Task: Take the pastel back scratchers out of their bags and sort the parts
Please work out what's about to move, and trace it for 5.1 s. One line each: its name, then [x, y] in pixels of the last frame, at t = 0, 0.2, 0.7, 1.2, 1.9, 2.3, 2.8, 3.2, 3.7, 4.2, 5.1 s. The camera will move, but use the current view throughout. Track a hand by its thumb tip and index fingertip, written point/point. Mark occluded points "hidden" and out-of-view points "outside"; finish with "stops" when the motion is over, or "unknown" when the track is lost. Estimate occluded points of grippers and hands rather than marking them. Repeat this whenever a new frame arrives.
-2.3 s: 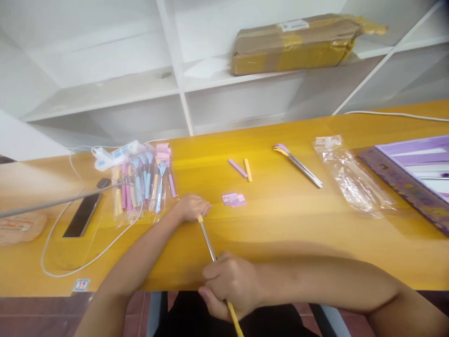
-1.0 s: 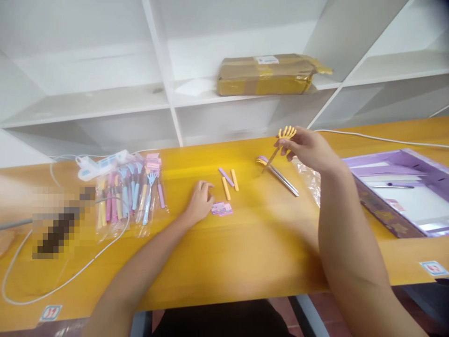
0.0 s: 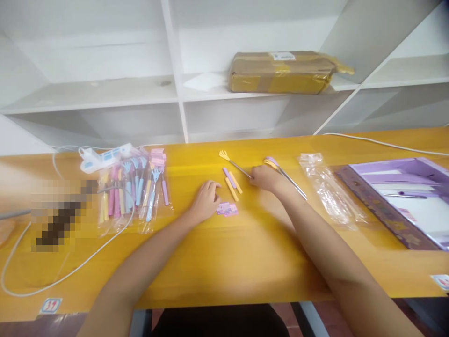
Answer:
yellow-claw metal scratcher shaft: [239, 168] [256, 178] [273, 180] [267, 171] [275, 181] stops
blue-claw metal scratcher shaft: [155, 184] [155, 184] [155, 184] [171, 201] [198, 229] [201, 230] [200, 228] [197, 226] [230, 216] [218, 218] [220, 223]
blue handle grip: [150, 210] [150, 210] [150, 210] [150, 210] [171, 265] [171, 264] [168, 261] [169, 261] [208, 236] [190, 240] [198, 233]
clear plastic bag: [153, 195] [153, 195] [153, 195] [151, 194] [185, 249] [187, 249] [183, 249] [184, 248] [222, 221] [276, 174] [331, 191]
pink paper label: [158, 160] [158, 160] [158, 160] [156, 159] [216, 209] [217, 211] [223, 206] [227, 207] stops
left hand: [215, 195]/[222, 188] [215, 196]/[222, 189] [197, 182]/[200, 181] [156, 174]/[149, 163] [211, 231]/[213, 204] [212, 232]/[215, 208] [212, 232]/[218, 216] [209, 228]/[212, 220] [208, 244]/[215, 239] [210, 237]/[214, 237] [211, 234]/[209, 240]
right hand: [252, 180]/[254, 180] [259, 184]/[263, 184] [275, 179]/[275, 177] [262, 169]/[267, 169] [225, 205]/[225, 198] [228, 208]/[225, 201] [229, 202]/[229, 204] [236, 197]/[232, 195] [247, 193]/[243, 203] [290, 166]/[285, 175] [214, 240]/[223, 244]

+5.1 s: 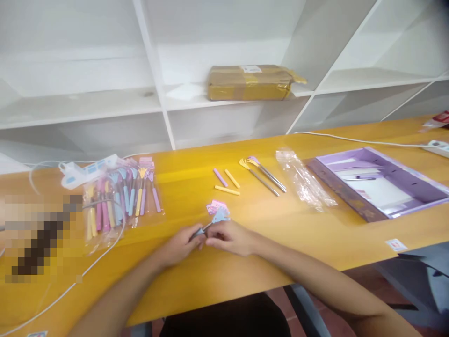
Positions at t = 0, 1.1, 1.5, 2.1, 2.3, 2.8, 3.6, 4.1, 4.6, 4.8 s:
blue-claw metal scratcher shaft: [213, 223] [222, 234] [224, 232] [262, 212] [272, 178] [282, 152] [265, 167] [269, 172] stops
blue handle grip: [193, 237] [200, 232] [196, 230] [179, 219] [190, 224] [185, 217] [184, 211] [184, 213] [207, 189] [216, 188]
left hand: [205, 235]/[204, 241] [204, 234]/[194, 236] [199, 232]/[188, 233] [183, 220]/[177, 223] [193, 223]/[190, 226] [188, 217]/[188, 221] [184, 214]/[187, 215] [186, 208]/[181, 199] [207, 184]/[202, 177] [207, 185]/[208, 179]
right hand: [208, 239]/[217, 243] [205, 226]/[217, 242] [209, 224]/[222, 239] [253, 200]/[264, 216] [271, 165]/[269, 177] [280, 155]/[279, 152] [265, 167]/[265, 169] [213, 208]/[211, 209] [223, 188]/[227, 171] [214, 183]/[218, 169]

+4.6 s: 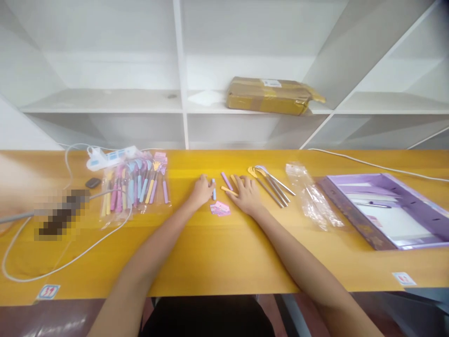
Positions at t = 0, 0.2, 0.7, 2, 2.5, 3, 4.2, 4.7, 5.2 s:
yellow handle grip: [229, 191] hidden hidden hidden hidden hidden [239, 181] stops
lilac handle grip: [227, 181] [226, 178] [222, 174] hidden hidden hidden [242, 180] stops
yellow handle grip: [238, 179] hidden hidden hidden hidden hidden [251, 181] stops
blue handle grip: [213, 189] [221, 189] [223, 179] [230, 177] [231, 176] stops
yellow-claw metal scratcher shaft: [155, 172] [155, 172] [155, 172] [155, 172] [161, 175] hidden [194, 228] [193, 227] [228, 203]
yellow handle grip: [149, 192] [149, 192] [149, 192] hidden hidden hidden [165, 260] [166, 263] [208, 229]
clear plastic bag: [152, 183] [152, 183] [152, 183] hidden [159, 185] hidden [188, 234] [184, 235] [221, 207]
pink paper label: hidden hidden [161, 157] [161, 157] [162, 158] hidden [215, 209] [222, 209] [221, 208]
left hand: [214, 184]/[210, 177] [214, 185]/[215, 179] [178, 173]/[181, 171] [161, 173]/[158, 165] [164, 172]/[157, 165] unknown
right hand: [228, 190]/[235, 175] [221, 184]/[226, 172] [225, 183]/[227, 171] [229, 178]/[231, 171] [231, 177]/[232, 172] [232, 171]/[232, 165] [223, 204]/[222, 208] [223, 206]/[221, 201] [244, 187]/[238, 195]

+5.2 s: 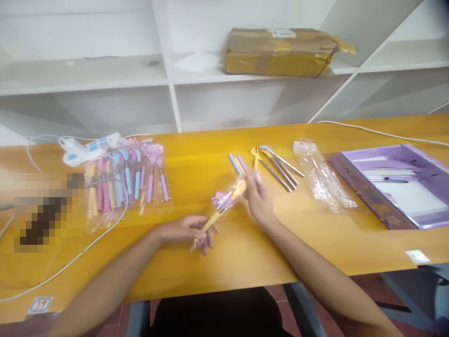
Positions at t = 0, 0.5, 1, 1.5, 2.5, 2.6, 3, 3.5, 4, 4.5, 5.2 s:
yellow-claw metal scratcher shaft: [231, 198] [220, 208] [223, 205] [232, 223] [230, 215] [255, 198] [373, 157] [293, 153] [280, 161] [283, 167] [283, 167]
yellow handle grip: [209, 223] [196, 236] [203, 222] [198, 218] [190, 213] [184, 203] [191, 211] [192, 208] [191, 202] [205, 231] [231, 175]
clear plastic bag: [223, 206] [273, 157] [324, 171] [329, 176] stops
left hand: [208, 237]/[217, 233] [210, 236]/[215, 236] [209, 226]/[215, 228] [208, 223]/[204, 228] [191, 214]/[183, 218] [184, 206]/[178, 211] [193, 211]/[185, 216] [193, 207]/[185, 214] [193, 206]/[193, 209] [208, 217]/[206, 224] [198, 205]/[200, 212]
right hand: [249, 175]/[242, 185] [273, 159]/[270, 167] [335, 155]/[336, 153] [206, 222]/[217, 234] [230, 208]/[244, 222] [256, 190]/[266, 207] [342, 143]/[334, 153] [290, 157]/[292, 157] [282, 159]/[282, 163] [210, 246]/[199, 215] [234, 191]/[226, 183]

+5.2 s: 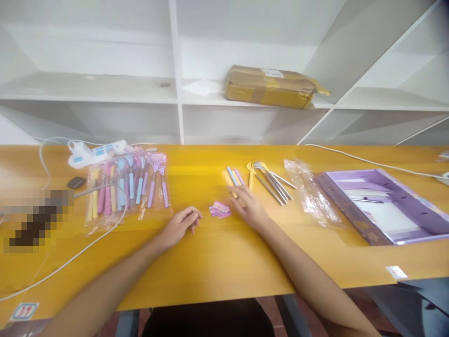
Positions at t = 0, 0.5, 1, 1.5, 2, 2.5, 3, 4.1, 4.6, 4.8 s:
yellow handle grip: [229, 185] [243, 178] stops
purple-claw metal scratcher shaft: [155, 171] [155, 171] [161, 174] [209, 189] [205, 229] [198, 238] [194, 234] [219, 217] stops
purple handle grip: [151, 195] [162, 199] [174, 203] [189, 209] [175, 257] [169, 273] [164, 268] [195, 236] [199, 232] [192, 239]
clear plastic bag: [153, 184] [153, 184] [160, 181] [205, 194] [193, 242] [188, 248] [186, 246] [234, 205] outside [362, 135]
pink paper label: [158, 158] [158, 158] [165, 160] [225, 174] [224, 207] [218, 214] [234, 196] [220, 211] stops
left hand: [198, 212]/[199, 219] [166, 192]/[164, 186] [159, 195]/[157, 183] [184, 215]/[196, 203] [206, 230]/[205, 212] [209, 237]/[212, 216] [206, 235]/[209, 217] [204, 240]/[209, 239] [204, 237]/[208, 242] [203, 234]/[207, 241]
right hand: [232, 201]/[225, 193] [246, 185]/[241, 181] [244, 186]/[239, 186] [233, 197]/[230, 186] [219, 209]/[216, 211] [223, 206]/[220, 208] [236, 194]/[234, 201] [250, 187]/[243, 193] [416, 109]/[387, 118] [343, 140]/[349, 148]

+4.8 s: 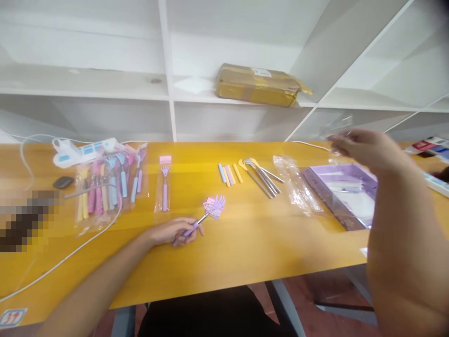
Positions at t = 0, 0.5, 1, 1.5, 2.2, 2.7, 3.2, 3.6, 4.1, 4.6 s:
purple-claw metal scratcher shaft: [211, 210] [214, 204] [228, 220] [227, 229] [237, 209] [313, 151] [267, 170] stops
purple handle grip: [187, 234] [187, 232] [198, 226] [195, 228] [173, 209] [172, 209] [178, 214] [180, 200] [197, 224] [217, 183]
clear plastic bag: [338, 131] [296, 178] stops
left hand: [197, 229]/[201, 235] [198, 223]/[204, 228] [200, 227]/[196, 231] [197, 227]/[189, 230] [172, 208]/[169, 213] [172, 207]/[168, 214] [180, 212]/[173, 219] [183, 203]/[185, 210] [201, 217]/[194, 229] [176, 200]/[181, 197]
right hand: [323, 137]/[328, 144] [266, 164]/[264, 160] [200, 221]/[209, 231] [202, 226]/[212, 236] [220, 212]/[229, 225] [279, 160]/[284, 166] [263, 173]/[265, 176] [251, 175]/[250, 176] [201, 244]/[191, 208] [219, 191]/[219, 189]

